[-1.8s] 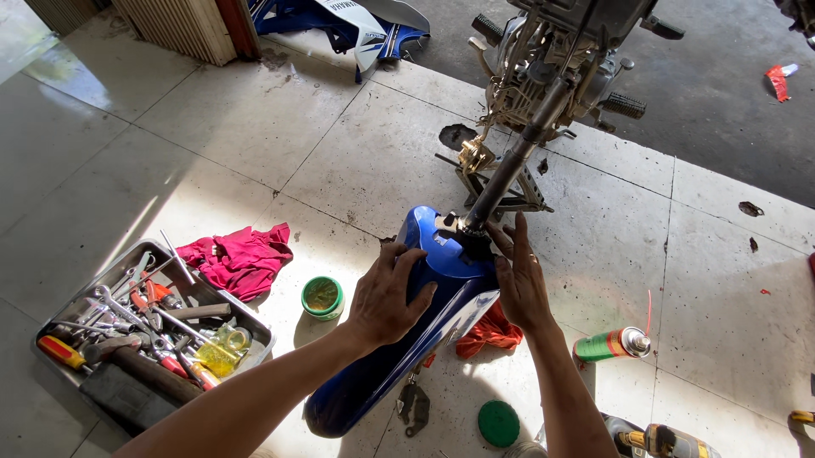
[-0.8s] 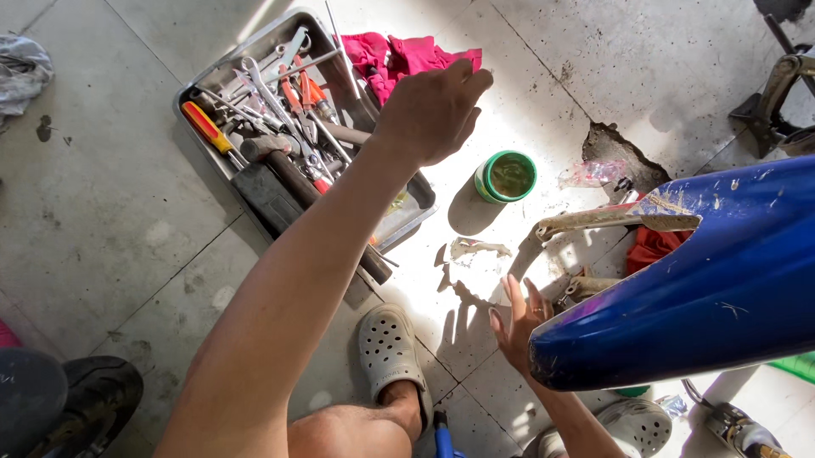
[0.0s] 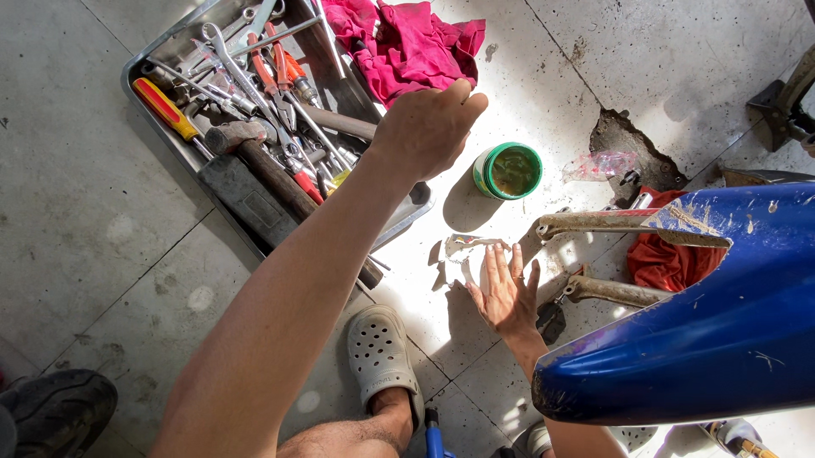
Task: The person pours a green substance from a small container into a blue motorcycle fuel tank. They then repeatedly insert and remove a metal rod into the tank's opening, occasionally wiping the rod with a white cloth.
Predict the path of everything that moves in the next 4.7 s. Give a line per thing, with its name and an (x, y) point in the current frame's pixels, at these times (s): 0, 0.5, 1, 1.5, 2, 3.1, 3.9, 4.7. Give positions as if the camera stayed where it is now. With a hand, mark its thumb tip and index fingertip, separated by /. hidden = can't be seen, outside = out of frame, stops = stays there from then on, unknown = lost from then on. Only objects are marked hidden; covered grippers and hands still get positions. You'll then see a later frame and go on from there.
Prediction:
left hand: (466, 131)/(473, 111) (472, 127)/(473, 116) (475, 133)/(479, 124) (474, 130)/(478, 123) (467, 132)/(477, 124) (459, 132)/(470, 124) (460, 130)/(472, 123) (599, 190)/(624, 151)
right hand: (469, 291)/(491, 253) (495, 282)/(525, 252) (495, 265)/(522, 235) (489, 254)/(513, 225) (493, 275)/(538, 238) (493, 200)/(524, 160) (493, 296)/(496, 261) (682, 374)/(693, 365)

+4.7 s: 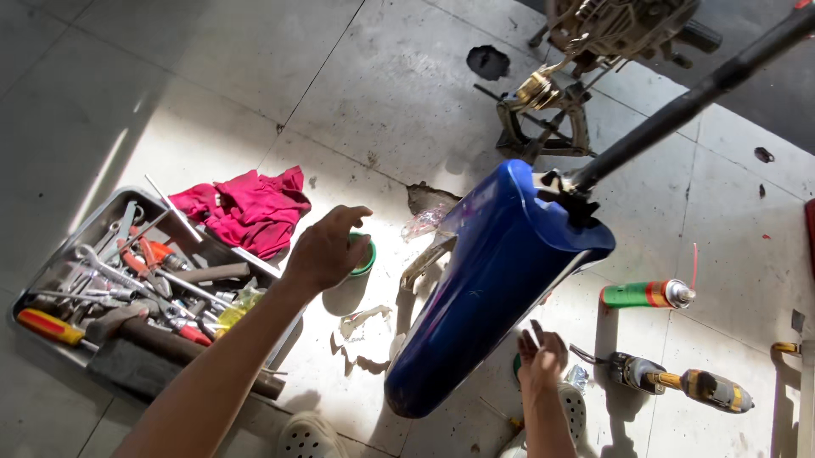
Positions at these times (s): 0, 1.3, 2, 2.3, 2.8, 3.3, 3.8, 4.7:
motorcycle fork with blue fender: (490, 282) (506, 285) (492, 290) stops
left hand: (367, 247)/(367, 218) (519, 269)/(511, 233) (519, 274)/(512, 234) (436, 263)/(438, 231) (311, 266)/(305, 241) (286, 263)/(283, 223) (283, 266)/(276, 230) (275, 263)/(272, 223)
right hand: (541, 343)/(547, 333) (614, 210)/(623, 172) (627, 263)/(621, 253) (446, 367)/(450, 342) (368, 313)/(376, 276) (354, 282)/(363, 272) (384, 339)/(385, 317) (376, 371)/(371, 348)

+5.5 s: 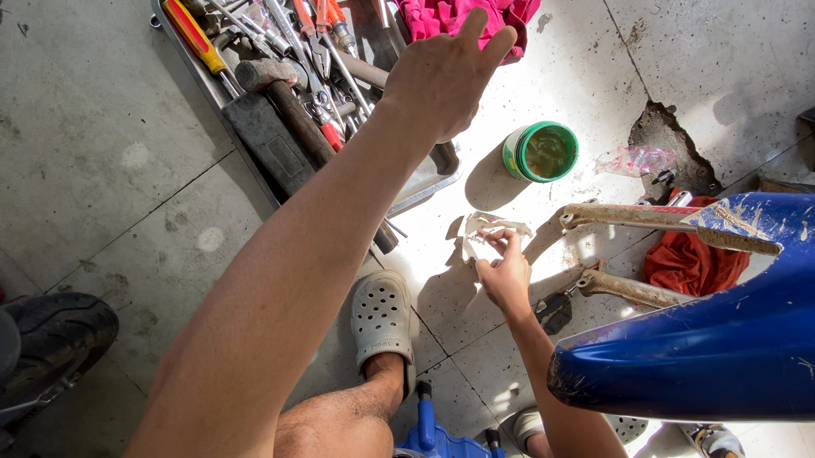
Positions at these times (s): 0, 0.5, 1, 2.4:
motorcycle fork with blue fender: (716, 331) (716, 331) (716, 331) (765, 314)
left hand: (453, 99)/(502, 38) (537, 103)/(572, 45) outside outside
right hand: (487, 271)/(493, 248) (629, 332)/(631, 331) outside outside

